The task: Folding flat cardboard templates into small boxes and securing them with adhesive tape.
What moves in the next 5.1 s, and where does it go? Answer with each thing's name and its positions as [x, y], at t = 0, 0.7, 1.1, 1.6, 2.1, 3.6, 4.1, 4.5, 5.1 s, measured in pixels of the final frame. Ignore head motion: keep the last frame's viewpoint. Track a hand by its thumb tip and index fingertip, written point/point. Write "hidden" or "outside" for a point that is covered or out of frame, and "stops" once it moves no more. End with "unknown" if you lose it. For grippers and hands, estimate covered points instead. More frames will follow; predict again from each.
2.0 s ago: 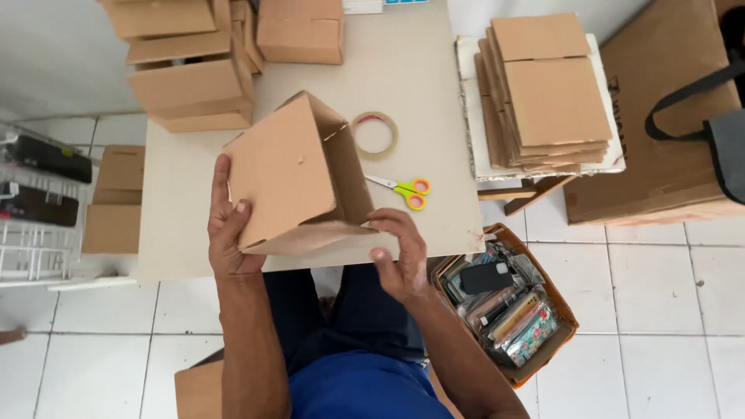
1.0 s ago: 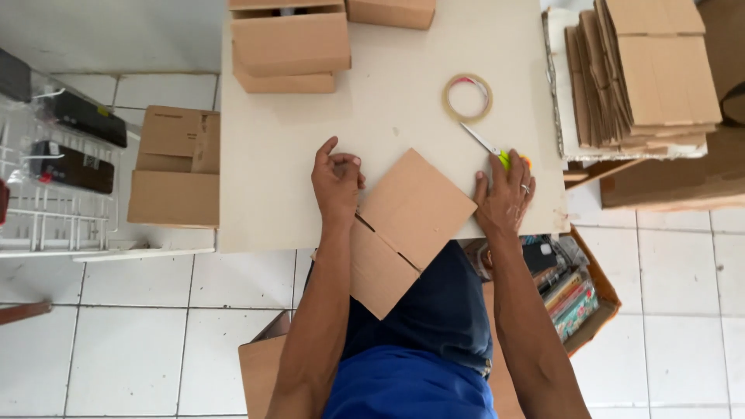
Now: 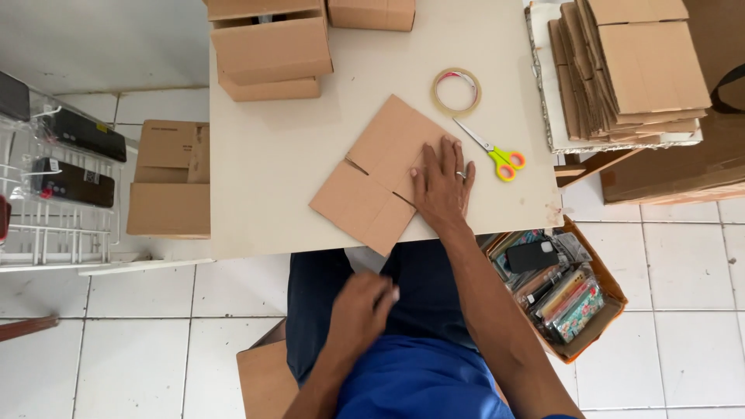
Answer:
left hand: [395, 292]/[392, 292] [415, 344]/[395, 324] [423, 329]/[395, 351] [405, 351]/[402, 345] [388, 279]/[391, 280] [356, 191]/[348, 183] stops

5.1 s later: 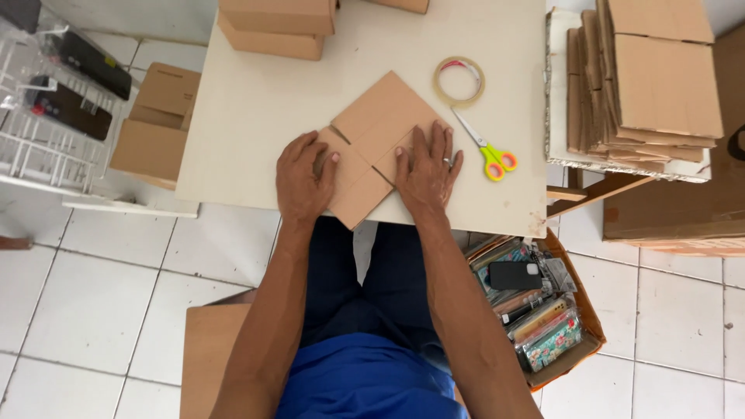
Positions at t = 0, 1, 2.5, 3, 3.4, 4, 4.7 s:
small brown cardboard box: [375, 148] [375, 147] [376, 145] [383, 145] [386, 132] [372, 126] [359, 153]
left hand: [335, 153]/[324, 146] [330, 150]/[326, 144] [323, 155]/[317, 139] [342, 151]/[331, 135] [349, 145]/[337, 123] [326, 120]/[311, 107] [296, 153]/[322, 140]
right hand: [399, 150]/[415, 131] [400, 147]/[417, 129] [405, 145]/[428, 122] [407, 147]/[420, 126] [411, 132]/[422, 103] [416, 120]/[441, 86] [418, 168]/[443, 128]

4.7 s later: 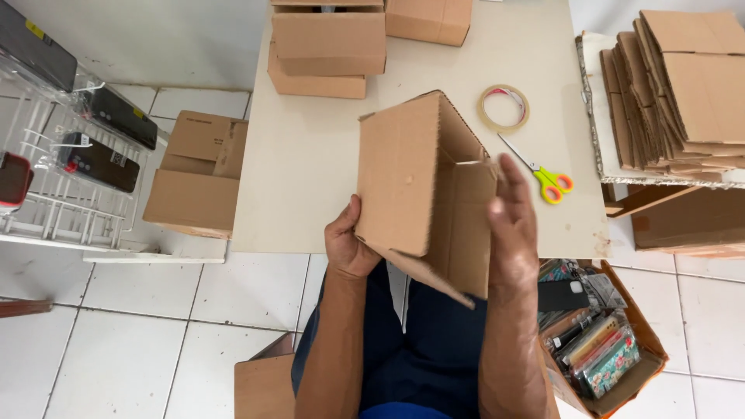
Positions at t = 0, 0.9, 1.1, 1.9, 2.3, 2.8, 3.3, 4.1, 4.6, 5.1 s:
small brown cardboard box: [425, 192] [442, 246] [449, 250] [447, 262] [432, 237] [420, 255] [467, 281] [426, 199] [455, 207] [462, 197]
left hand: [356, 196]/[380, 181] [380, 213]/[386, 195] [405, 269]/[397, 188] [403, 266]/[409, 194] [401, 234]/[376, 188] [374, 263]/[328, 251] [403, 326]/[368, 332] [373, 296]/[386, 239] [389, 246]/[389, 211] [430, 245]/[385, 198]
right hand: [499, 204]/[513, 160] [456, 224]/[465, 181] [452, 239]/[480, 179] [454, 276]/[480, 183] [456, 237]/[500, 190] [490, 271]/[479, 266] [558, 279]/[537, 254] [496, 261]/[504, 230] [410, 283]/[449, 241] [413, 274]/[410, 237]

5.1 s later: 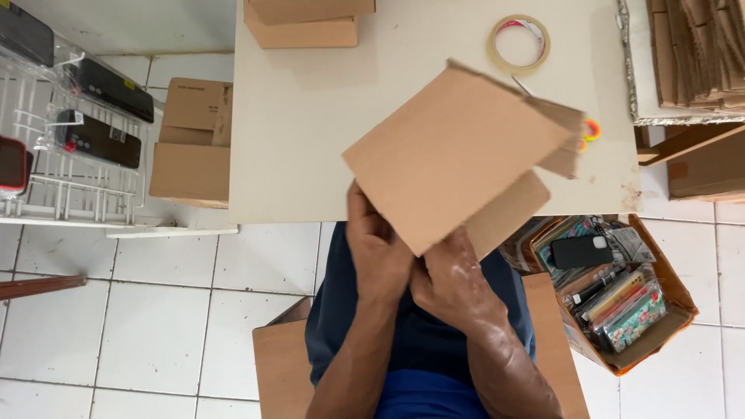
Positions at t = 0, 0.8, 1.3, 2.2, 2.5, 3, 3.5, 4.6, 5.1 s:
small brown cardboard box: [463, 161] [395, 215] [412, 223] [466, 177] [494, 178] [451, 197] [446, 190] [431, 185] [426, 129]
left hand: [427, 218]/[377, 166] [335, 199]/[312, 166] [347, 203]/[307, 162] [415, 226]/[386, 168] [386, 216]/[418, 188] [429, 245]/[410, 183] [420, 219]/[401, 167] [419, 192]/[395, 171] [410, 129]/[381, 86]
right hand: [412, 248]/[406, 208] [453, 271]/[465, 168] [442, 226]/[468, 174] [486, 205]/[491, 171] [504, 186]/[512, 174] [464, 211]/[469, 171] [481, 193]/[467, 154] [437, 179]/[442, 173] [439, 120]/[469, 90]

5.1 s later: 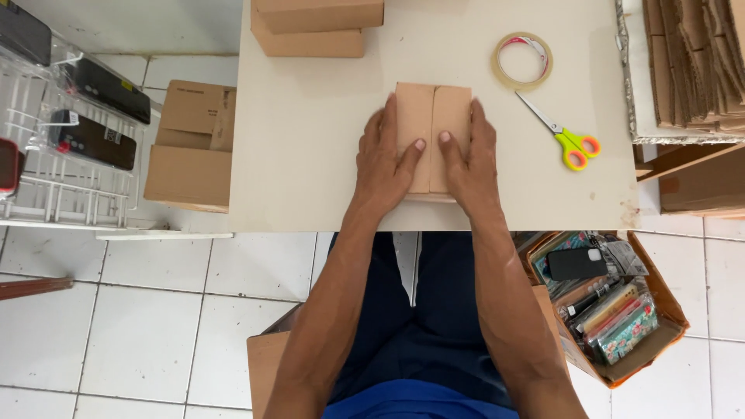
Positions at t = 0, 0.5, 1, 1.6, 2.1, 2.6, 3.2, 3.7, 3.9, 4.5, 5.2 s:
left hand: [418, 139]/[390, 96] [431, 149]/[434, 115] [439, 152]/[434, 115] [435, 188]/[447, 139] [437, 180]/[444, 151] [440, 184]/[433, 162] [425, 184]/[441, 175] [423, 183]/[438, 180] [425, 185]/[437, 182] [416, 184]/[437, 181] [438, 193]/[405, 153]
right hand: [448, 131]/[477, 103] [447, 126]/[461, 93] [449, 107]/[435, 81] [452, 103]/[438, 83] [446, 103]/[438, 98] [446, 100]/[435, 92] [434, 88]/[436, 81] [436, 85]/[437, 87] [434, 86]/[435, 87] [454, 90]/[461, 73] [517, 136]/[489, 105]

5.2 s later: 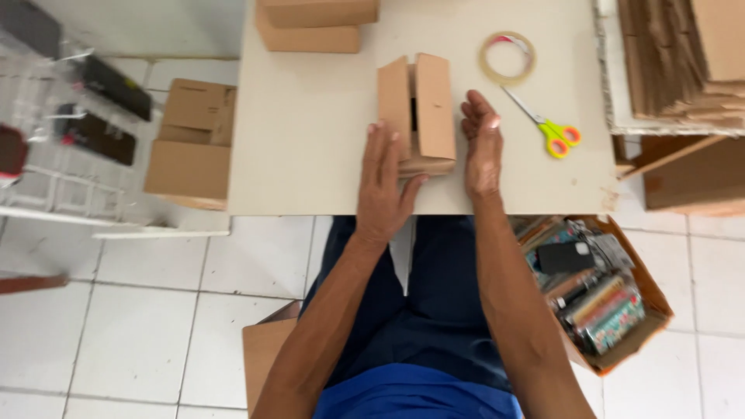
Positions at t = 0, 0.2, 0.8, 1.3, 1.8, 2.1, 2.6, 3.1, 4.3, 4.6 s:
roll of clear adhesive tape: [506, 58] [506, 58] [508, 54] [501, 99] [478, 183] [430, 243] [413, 245] [418, 256] [408, 228] [409, 226]
left hand: [428, 173]/[396, 133] [427, 169]/[387, 128] [387, 176]/[368, 125] [370, 170]/[359, 121] [449, 208]/[440, 161] [403, 208]/[422, 175] [387, 211]/[406, 186] [394, 223]/[399, 205] [381, 233]/[387, 219] [383, 230]/[389, 219]
right hand: [500, 119]/[475, 94] [498, 135]/[478, 113] [512, 88]/[502, 78] [514, 115]/[511, 98] [488, 226]/[500, 170] [467, 259]/[452, 217] [453, 256]/[450, 213] [454, 245]/[449, 237] [445, 240]/[450, 237] [447, 238]/[450, 224]

